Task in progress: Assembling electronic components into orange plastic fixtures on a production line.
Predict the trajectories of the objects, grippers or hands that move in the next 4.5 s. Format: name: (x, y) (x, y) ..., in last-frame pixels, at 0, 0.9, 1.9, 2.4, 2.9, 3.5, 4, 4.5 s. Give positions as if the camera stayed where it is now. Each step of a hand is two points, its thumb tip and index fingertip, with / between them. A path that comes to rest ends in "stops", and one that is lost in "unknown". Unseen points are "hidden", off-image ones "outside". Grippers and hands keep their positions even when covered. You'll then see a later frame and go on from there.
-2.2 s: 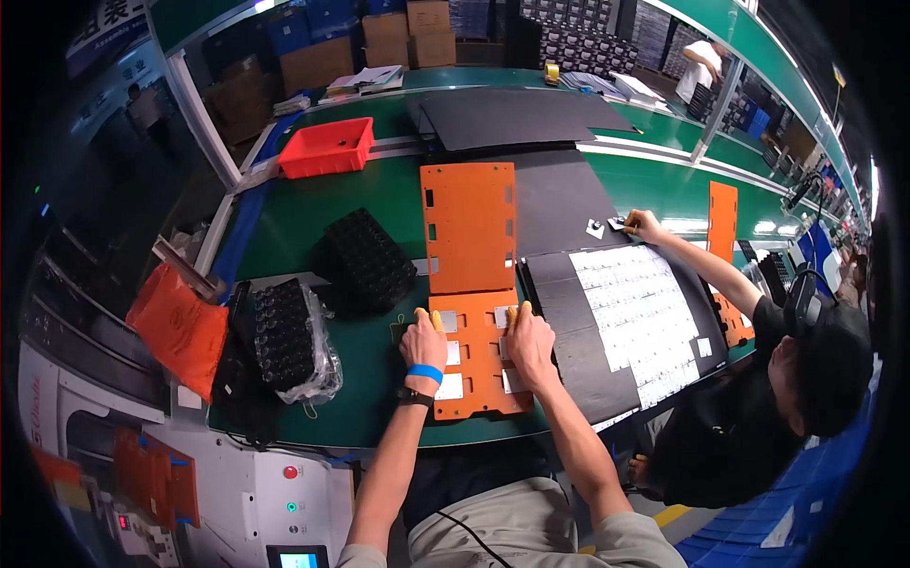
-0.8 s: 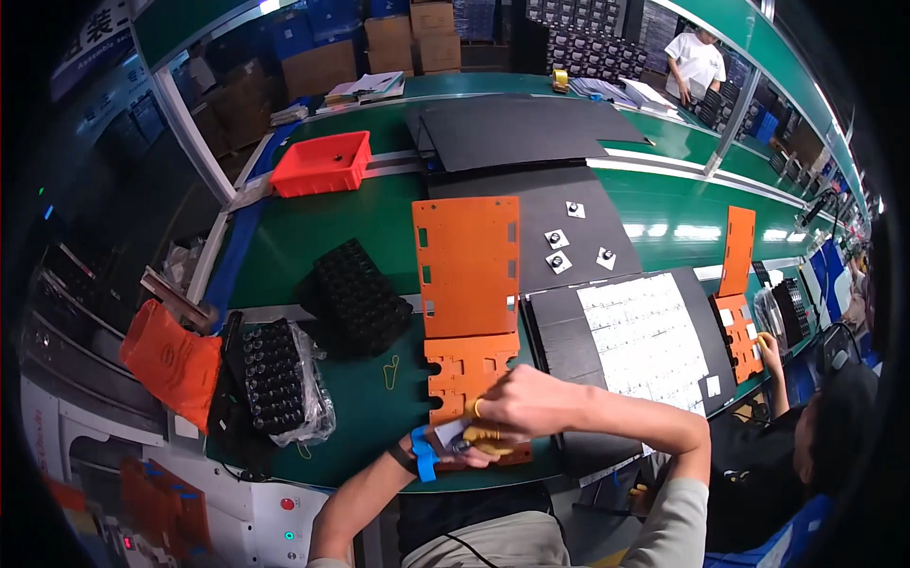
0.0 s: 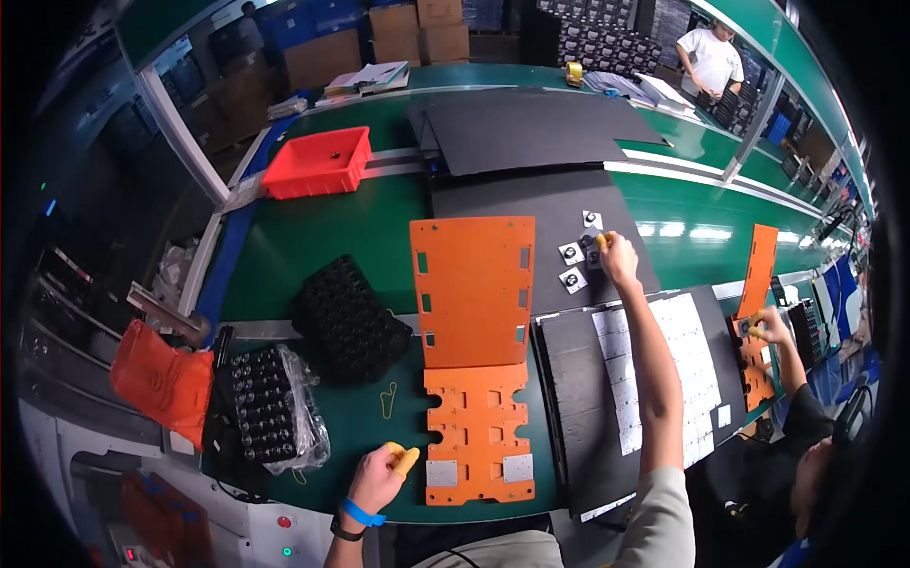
white square board with black knob: (442, 473) (441, 464) (467, 486) (477, 464) (471, 443) (567, 261) (596, 261) (600, 263)
white square board with black knob: (518, 467) (515, 465) (513, 466) (578, 325) (557, 281) stops
left hand: (413, 455)/(402, 459) (430, 457)/(425, 463) (458, 476)/(462, 481) (460, 459)/(467, 472) (460, 447)/(457, 461) (472, 448)/(469, 486) (490, 456)/(487, 490) (502, 415)/(510, 436)
right hand: (601, 236)/(607, 240) (525, 462)/(531, 457) (526, 457)/(531, 456) (578, 322)/(587, 328) (560, 321)/(565, 326) (574, 258)/(577, 260) (604, 253)/(610, 266) (541, 362)/(580, 323)

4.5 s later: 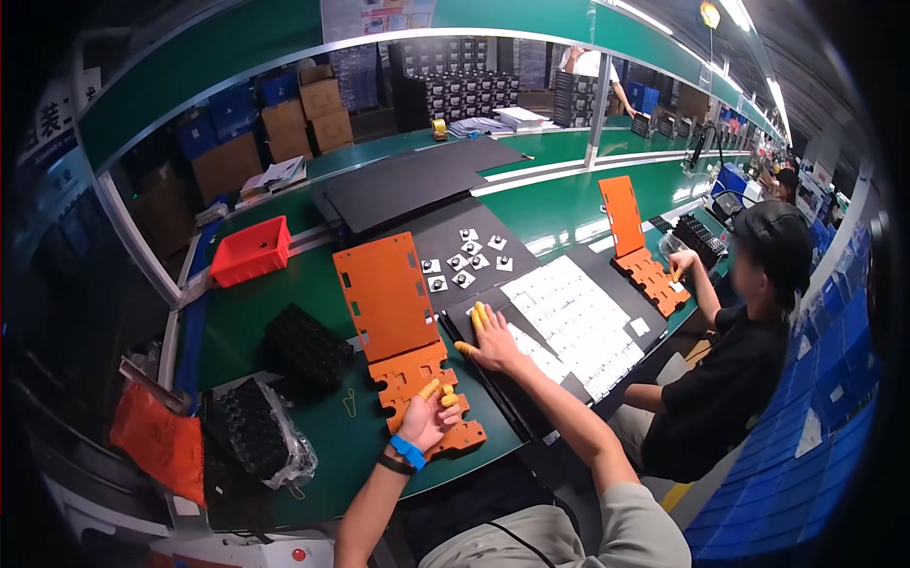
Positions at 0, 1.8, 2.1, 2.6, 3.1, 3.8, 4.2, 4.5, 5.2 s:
stack of white circuit boards: (532, 351) (453, 376) (448, 381) (452, 386) (470, 393) (365, 444) (323, 492) (309, 508) (311, 502)
left hand: (435, 380)/(446, 391) (442, 356)/(460, 354) (438, 358)/(452, 351) (445, 360)/(460, 362) (460, 371)/(479, 373) (354, 425)/(361, 414) (304, 486)/(311, 474) (297, 513)/(299, 494) (303, 512)/(303, 493)
right hand: (456, 343)/(477, 308) (475, 374)/(473, 352) (494, 390)/(493, 365) (504, 394)/(528, 361) (484, 401)/(482, 370) (372, 436)/(352, 421) (325, 489)/(299, 478) (301, 506)/(292, 495) (266, 454)/(265, 442)

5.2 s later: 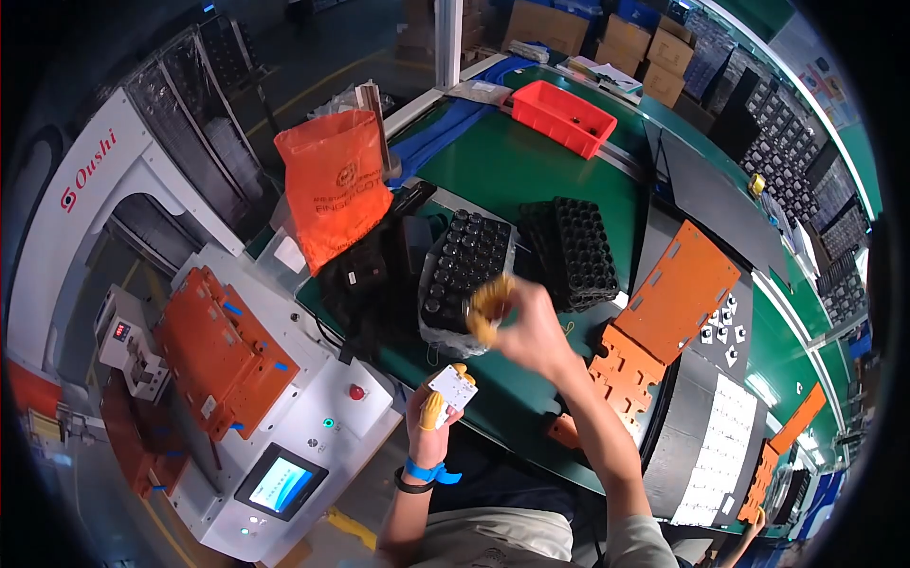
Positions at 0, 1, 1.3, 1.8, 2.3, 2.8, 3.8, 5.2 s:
stack of white circuit boards: (451, 389) (491, 426) (548, 430) (555, 411) (542, 403) (487, 393) (481, 397) (537, 433)
white square circuit board: (454, 386) (518, 417) (577, 410) (643, 386) stops
white square circuit board: hidden hidden hidden hidden hidden (493, 386) (514, 386) (573, 418)
small black knob: (483, 308) (533, 414) (587, 409) hidden hidden hidden hidden hidden
small black knob: hidden hidden hidden hidden hidden hidden (527, 384) (578, 414)
left hand: (434, 393)/(448, 372) (515, 431)/(503, 391) (554, 414)/(571, 405) (557, 385)/(579, 391) (532, 373)/(559, 377) (488, 381)/(506, 368) (522, 409)/(500, 360) (577, 438)/(562, 402)
right hand: (474, 317)/(483, 305) (543, 431)/(546, 397) (594, 418)/(600, 403) (648, 386)/(645, 397) (549, 420)/(558, 388) (502, 329)/(509, 298) (539, 395)/(539, 372) (584, 423)/(588, 405)

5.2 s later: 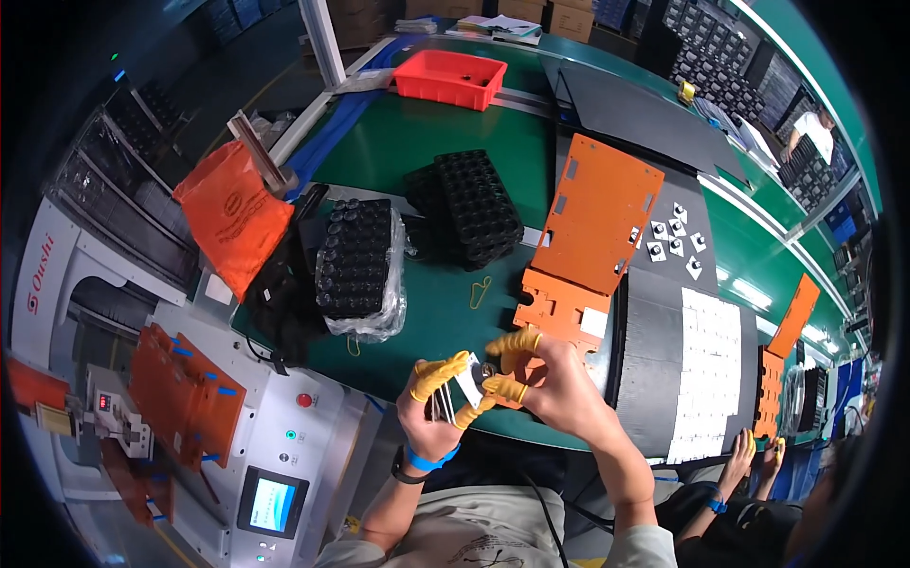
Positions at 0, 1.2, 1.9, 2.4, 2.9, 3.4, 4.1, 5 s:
stack of white circuit boards: (444, 402) (472, 373) (470, 376) (398, 384) (394, 372) (375, 360) (441, 367) (481, 381)
white square circuit board: (469, 379) (587, 357) stops
white square circuit board: hidden hidden hidden hidden (394, 362) (386, 343) (458, 347) (572, 392)
small black knob: hidden hidden hidden hidden (357, 211) (406, 336) (473, 346) hidden
left hand: (495, 399)/(460, 364) (476, 348)/(498, 341) (465, 351)/(489, 364) (390, 354)/(427, 358) (382, 365)/(413, 344) (394, 366)/(382, 323) (472, 364)/(452, 325) (487, 359)/(510, 354)
right hand: (492, 381)/(494, 361) (593, 363)/(593, 370) (462, 398)/(473, 348) (411, 371)/(385, 323) (356, 221)/(369, 210) (416, 351)/(415, 325) (492, 366)/(497, 354) (596, 395)/(599, 401)

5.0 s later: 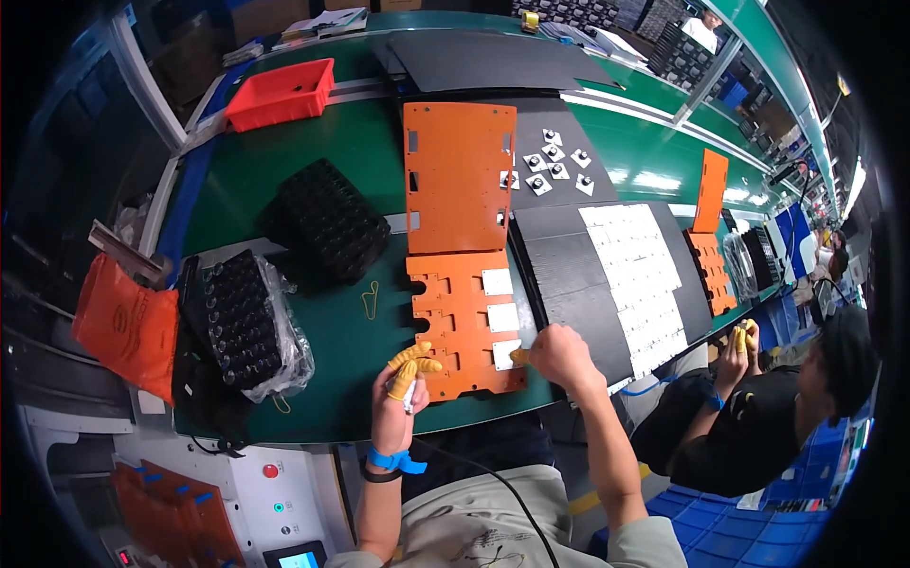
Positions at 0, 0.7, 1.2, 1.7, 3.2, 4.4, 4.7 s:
stack of white circuit boards: (407, 389) (357, 432) (318, 416) (293, 444) (354, 406) hidden hidden
white square circuit board: hidden hidden (318, 410) (306, 421) (360, 385) (424, 290) (423, 288)
small black knob: hidden hidden (225, 254) (315, 413) (376, 380) hidden hidden
left hand: (401, 367)/(422, 351) (352, 438)/(368, 403) (316, 428)/(310, 389) (343, 427)/(285, 400) (380, 394)/(354, 360) (422, 288)/(399, 297) (411, 290)/(391, 295)
right hand: (531, 348)/(537, 352) (347, 416)/(329, 402) (226, 260)/(219, 243) (338, 424)/(310, 399) (412, 396)/(403, 371) (501, 333)/(509, 297) (429, 352)/(423, 310)

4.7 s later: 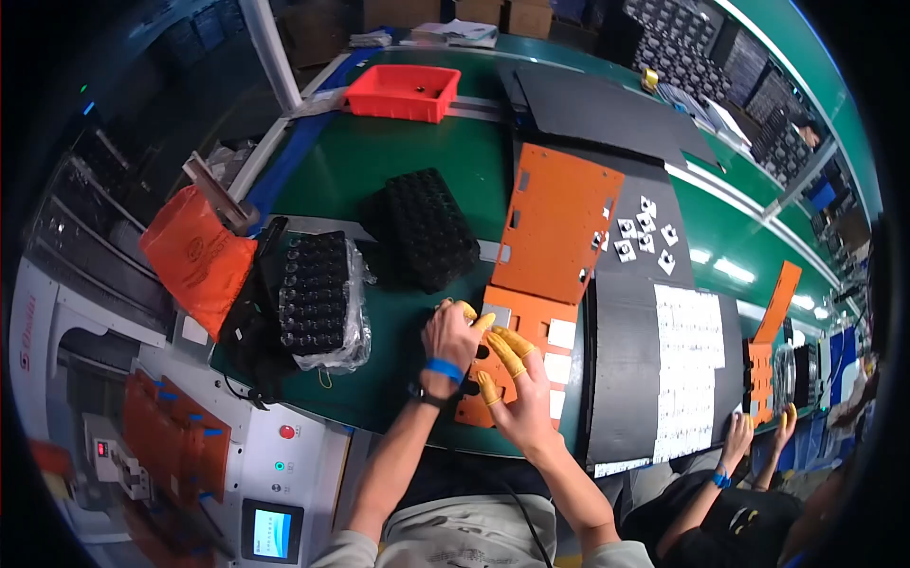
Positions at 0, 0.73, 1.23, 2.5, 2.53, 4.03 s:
stack of white circuit boards: hidden (368, 404) (329, 419) hidden hidden hidden
white square circuit board: hidden (367, 401) (340, 402) (445, 389) (452, 389) (484, 354)
small black knob: hidden hidden (304, 352) (450, 380) (458, 380) hidden
left hand: (485, 316)/(464, 315) (359, 403)/(378, 385) (332, 418)/(333, 390) (438, 395)/(428, 377) (445, 396)/(437, 380) (389, 362)/(429, 354)
right hand: (484, 379)/(493, 341) (332, 368)/(325, 345) (305, 366)/(303, 346) (450, 404)/(455, 395) (456, 406)/(464, 400) (416, 427)/(412, 381)

